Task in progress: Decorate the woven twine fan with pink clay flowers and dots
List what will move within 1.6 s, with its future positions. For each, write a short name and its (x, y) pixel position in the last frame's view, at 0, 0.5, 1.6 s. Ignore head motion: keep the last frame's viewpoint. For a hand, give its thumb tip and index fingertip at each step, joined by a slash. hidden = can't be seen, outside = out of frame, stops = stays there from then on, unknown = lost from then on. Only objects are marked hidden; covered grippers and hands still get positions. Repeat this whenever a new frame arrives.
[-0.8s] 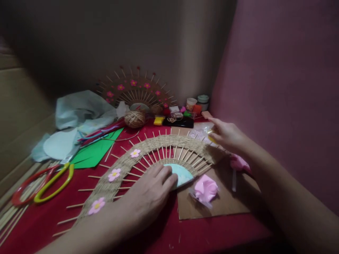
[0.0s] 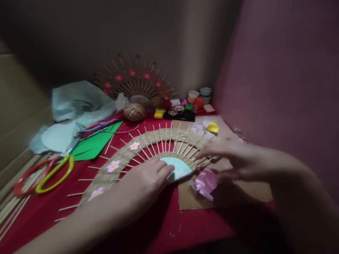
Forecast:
pink clay in clear wrapper: (206, 182) (200, 178) (179, 166)
left hand: (167, 179)/(174, 178) (184, 184)/(190, 185) (167, 165)/(170, 164)
right hand: (211, 169)/(196, 155) (205, 179)/(204, 183) (175, 170)/(178, 173)

